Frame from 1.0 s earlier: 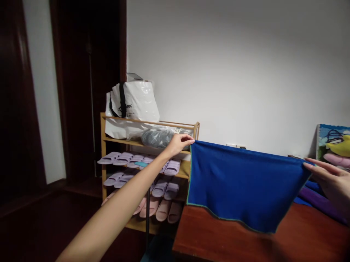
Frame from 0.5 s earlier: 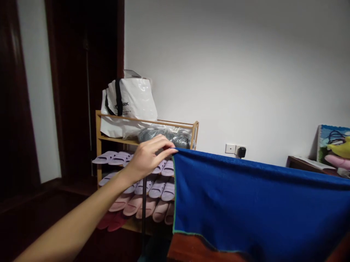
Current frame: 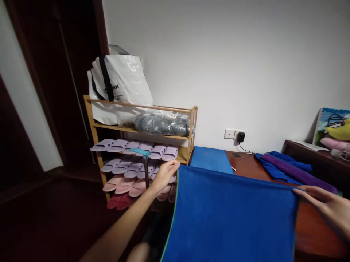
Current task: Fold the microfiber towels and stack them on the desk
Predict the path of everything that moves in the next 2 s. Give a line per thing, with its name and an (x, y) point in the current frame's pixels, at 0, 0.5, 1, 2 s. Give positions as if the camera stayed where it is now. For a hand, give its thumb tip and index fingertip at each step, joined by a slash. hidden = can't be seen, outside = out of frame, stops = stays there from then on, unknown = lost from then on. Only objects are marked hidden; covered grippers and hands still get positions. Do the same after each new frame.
dark blue towel with green trim: (232, 217) (224, 203) (222, 196) (224, 195)
left hand: (181, 162)/(179, 169) (193, 160)/(190, 165) (198, 159)/(199, 158) (209, 201)/(211, 183)

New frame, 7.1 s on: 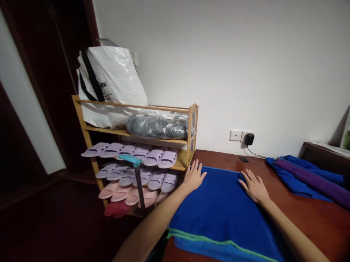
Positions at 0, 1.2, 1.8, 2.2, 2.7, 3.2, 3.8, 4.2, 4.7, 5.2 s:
dark blue towel with green trim: (221, 207) (226, 201) (222, 169) stops
light blue towel: (213, 249) (233, 249) (224, 191) (225, 186) stops
royal blue towel: (296, 185) (296, 185) (296, 185) (296, 185) (296, 185) (298, 215) (296, 197) (310, 222) (320, 242) (299, 240)
purple towel: (314, 180) (314, 180) (314, 180) (314, 180) (314, 180) (349, 215) (344, 204) stops
left hand: (208, 175)/(205, 166) (217, 251)/(223, 220) (215, 190)/(219, 178) (215, 186)/(218, 175) (215, 182)/(216, 172) (216, 190)/(219, 178) (215, 187)/(216, 176) (214, 187)/(215, 176) (312, 239)/(305, 220) outside
right hand: (239, 183)/(241, 174) (255, 250)/(246, 220) (238, 191)/(234, 180) (240, 186)/(237, 176) (293, 199)/(292, 193) (312, 210)/(311, 215) (288, 189)/(291, 181) (290, 205)/(289, 201) (298, 203)/(303, 213) (292, 190)/(292, 182)

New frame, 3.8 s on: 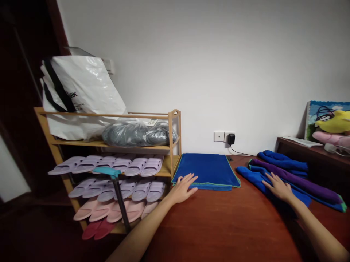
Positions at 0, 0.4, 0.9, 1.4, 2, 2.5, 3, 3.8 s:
royal blue towel: (271, 188) (279, 209) (284, 224) (265, 226) outside outside outside outside
left hand: (197, 189)/(199, 178) (196, 189)/(197, 178) (277, 223)/(273, 207) outside/(270, 257) outside/(220, 261) outside/(217, 259) (187, 251)/(199, 241) (204, 252)/(207, 232)
right hand: (264, 181)/(267, 174) (264, 196)/(265, 193) (270, 193)/(276, 202) (267, 182)/(268, 175) outside/(236, 238) (263, 230)/(269, 242) (210, 246)/(204, 224) (289, 246)/(280, 231)

